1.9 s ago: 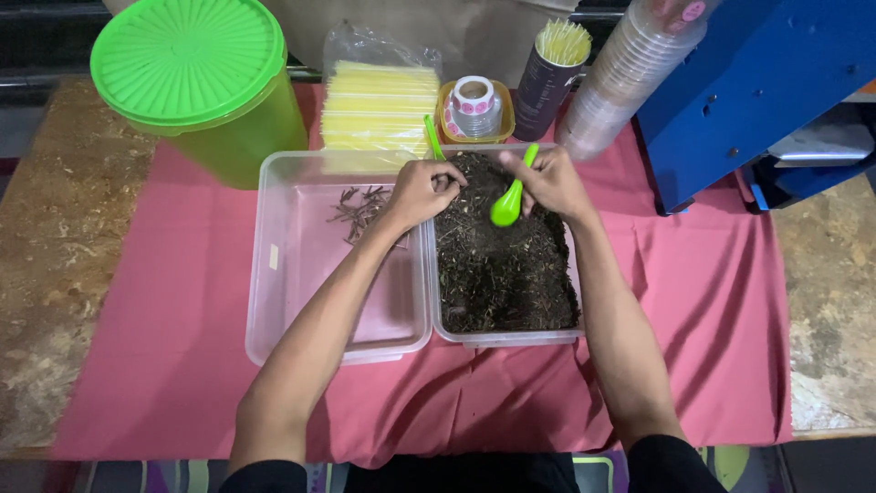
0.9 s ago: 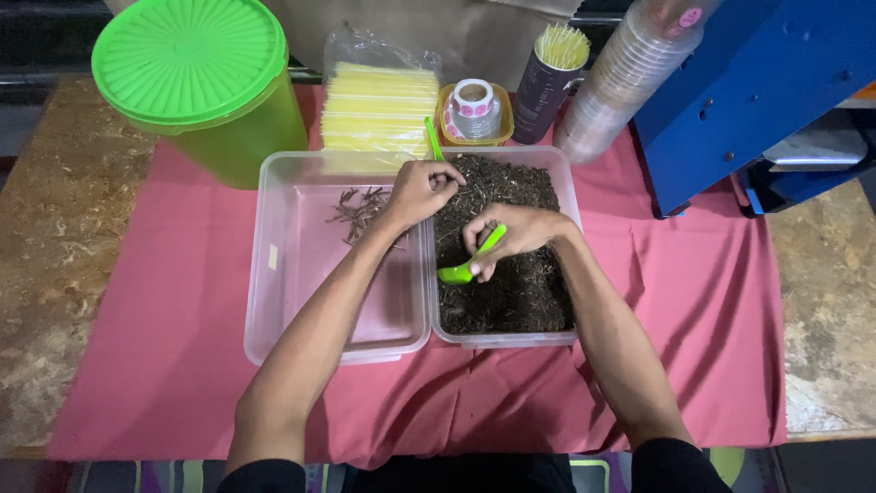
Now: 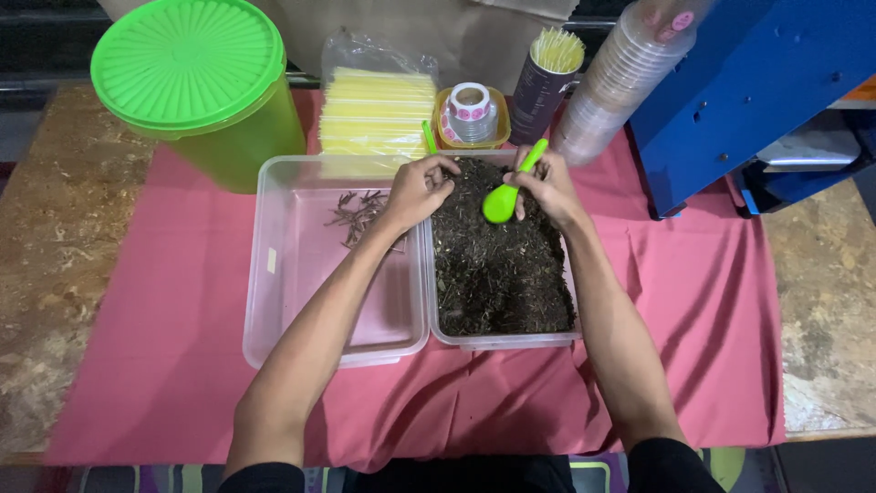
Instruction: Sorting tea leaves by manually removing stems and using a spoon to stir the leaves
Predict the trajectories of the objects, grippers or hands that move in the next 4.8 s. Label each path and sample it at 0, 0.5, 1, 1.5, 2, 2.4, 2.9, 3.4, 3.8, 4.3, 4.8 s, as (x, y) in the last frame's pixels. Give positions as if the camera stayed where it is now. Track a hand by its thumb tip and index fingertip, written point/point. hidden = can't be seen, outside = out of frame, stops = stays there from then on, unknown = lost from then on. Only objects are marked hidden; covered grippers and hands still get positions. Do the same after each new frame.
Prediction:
green plastic spoon: (508, 190) (497, 167) (484, 161) (510, 150) (553, 153) (554, 172) (542, 185) (532, 175) (523, 175) (530, 160) (524, 155)
left hand: (449, 187)/(459, 175) (440, 171)/(447, 158) (442, 173)/(449, 160) (443, 177)/(451, 166) (446, 178)/(456, 172) (446, 179)/(457, 174) (447, 180)/(458, 175) (451, 185)/(460, 185) (459, 186)/(461, 180) (454, 176)/(458, 173) (455, 171)/(460, 168)
right hand: (508, 178)/(515, 178) (502, 166)/(498, 156) (494, 162)/(484, 147) (514, 150)/(510, 140) (556, 131)/(570, 151) (548, 144)/(559, 155) (539, 158)/(552, 175) (521, 164)/(531, 182) (509, 158)/(510, 188) (539, 132)/(526, 154) (524, 136)/(524, 155)

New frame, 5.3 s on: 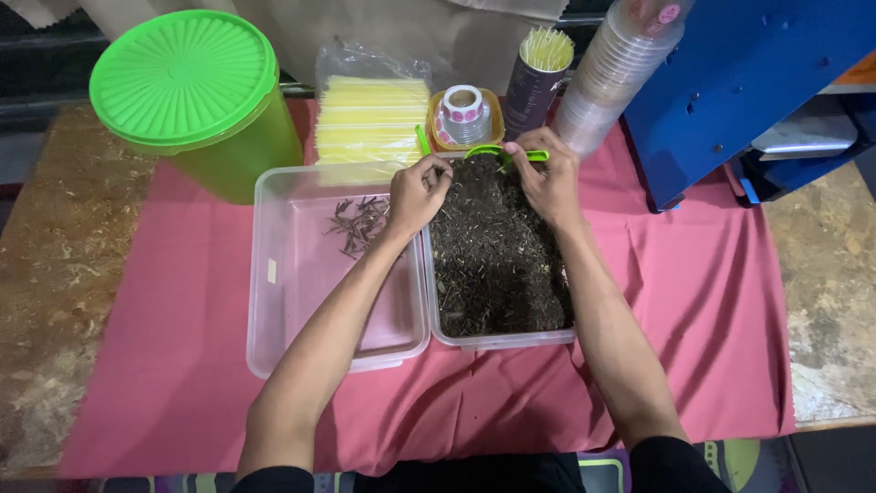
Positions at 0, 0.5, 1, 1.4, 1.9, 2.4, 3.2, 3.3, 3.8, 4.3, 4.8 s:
green plastic spoon: (502, 153) (532, 158) (539, 168) (519, 173) (509, 169) (513, 157) (495, 161) (490, 163) (501, 153) (514, 187) (508, 186)
right hand: (504, 143)/(509, 155) (528, 133)/(541, 146) (537, 138)/(546, 149) (517, 150)/(530, 169) (511, 144)/(505, 166) (519, 131)/(518, 151) (492, 150)/(497, 160) (487, 151)/(494, 162) (500, 145)/(508, 154) (526, 144)/(532, 178) (518, 147)/(524, 178)

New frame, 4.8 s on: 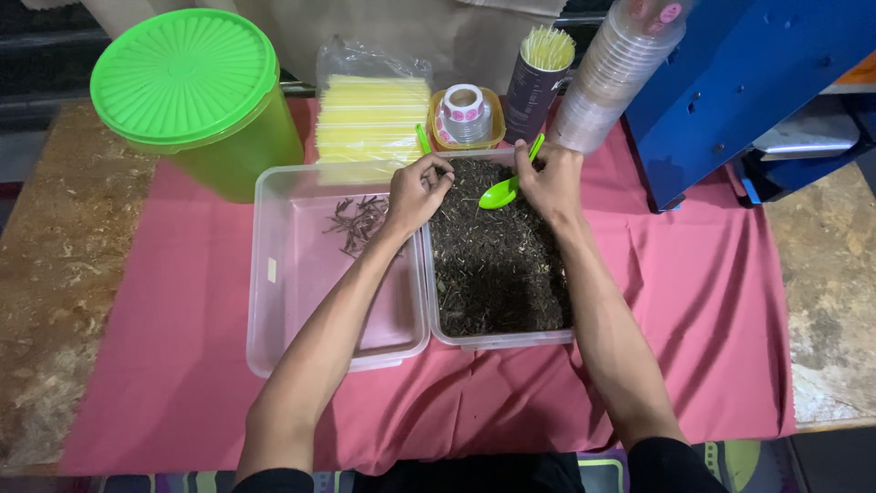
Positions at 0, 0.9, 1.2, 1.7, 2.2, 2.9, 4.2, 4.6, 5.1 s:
left hand: (451, 180)/(454, 173) (449, 177)/(454, 167) (450, 186)/(459, 176) (459, 196)/(460, 174) (462, 196)/(463, 178) (463, 199)/(464, 182) (409, 190)/(405, 188) (459, 164)/(460, 154) (455, 179)/(456, 173)
right hand: (519, 146)/(525, 177) (510, 145)/(508, 172) (515, 144)/(511, 171) (520, 141)/(513, 164) (521, 140)/(513, 164) (515, 143)/(509, 169) (509, 162)/(504, 180) stops

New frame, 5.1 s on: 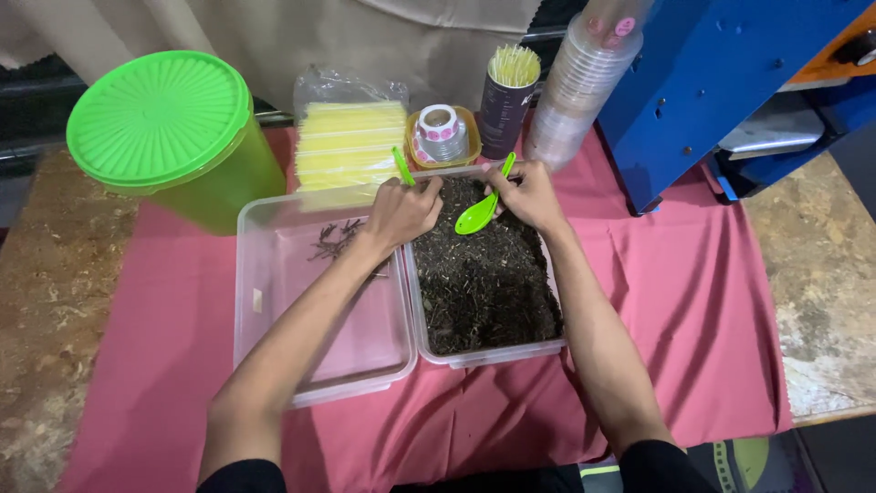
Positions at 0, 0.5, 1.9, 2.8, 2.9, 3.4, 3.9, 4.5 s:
green plastic spoon: (486, 205) (491, 202) (495, 200) (500, 197) (500, 197) (498, 193) (494, 192) (462, 165)
left hand: (434, 197)/(434, 192) (431, 184)/(417, 194) (378, 163)/(370, 186) (385, 162)/(379, 186) (386, 160)/(377, 185) (373, 186)/(363, 192) (375, 192)/(367, 192) (375, 187)/(372, 184)
right hand: (487, 175)/(484, 193) (493, 173)/(489, 190) (495, 165)/(493, 188) (504, 164)/(499, 186) (503, 164)/(498, 185) (501, 164)/(496, 183) (500, 157)/(502, 183) (461, 133)/(479, 153)

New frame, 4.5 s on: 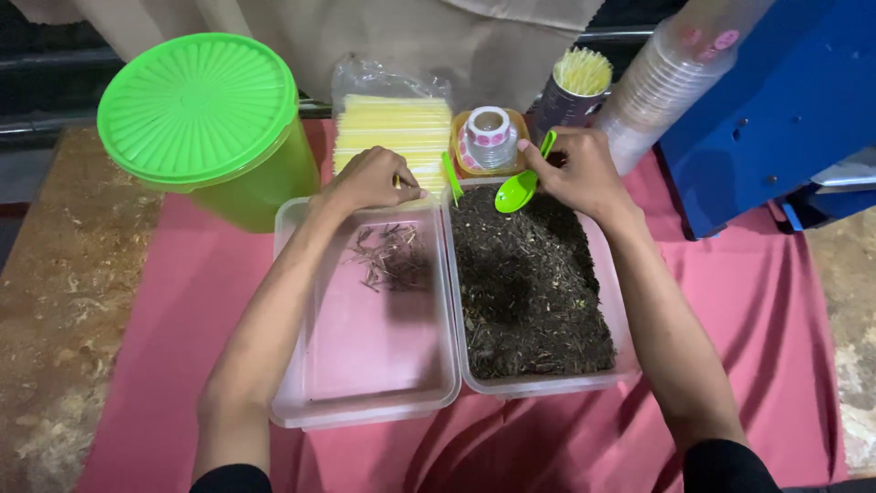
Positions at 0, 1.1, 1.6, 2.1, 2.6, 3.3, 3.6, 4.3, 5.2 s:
green plastic spoon: (524, 181) (538, 187) (522, 191) (527, 191) (526, 194) (519, 191) (513, 194) stops
left hand: (420, 194)/(415, 190) (473, 206)/(468, 208) (480, 198)/(464, 208) (465, 182)/(452, 201) (456, 191)/(452, 201) (485, 210)/(494, 202) (487, 215)/(494, 209) (484, 207)/(490, 202) (405, 247)/(413, 234)
right hand: (527, 146)/(544, 169) (535, 160)/(562, 175) (515, 165)/(545, 180) (521, 164)/(549, 181) (521, 169)/(548, 184) (519, 167)/(534, 184) (511, 167)/(523, 185) (510, 169)/(524, 186) (509, 175)/(524, 190)

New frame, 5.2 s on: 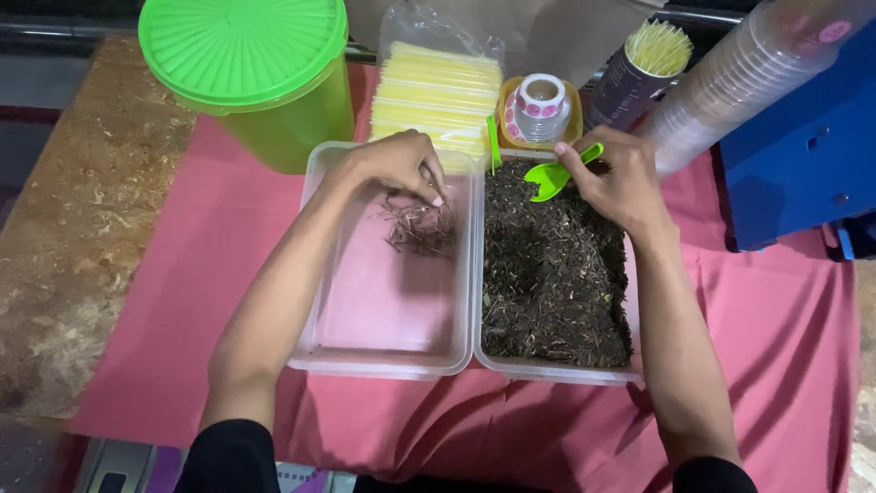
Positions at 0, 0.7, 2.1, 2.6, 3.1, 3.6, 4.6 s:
green plastic spoon: (558, 174) (611, 180) (564, 172) (565, 171) (575, 167) (575, 172) (576, 176)
left hand: (433, 210)/(444, 198) (504, 187)/(510, 180) (514, 197)/(528, 179) (511, 197)/(521, 187) (511, 211)/(516, 207) (524, 203)/(511, 202) (508, 196)/(505, 198)
right hand: (559, 150)/(571, 168) (615, 150)/(638, 170) (566, 145)/(574, 171) (568, 141)/(579, 160) (579, 141)/(590, 159) stops

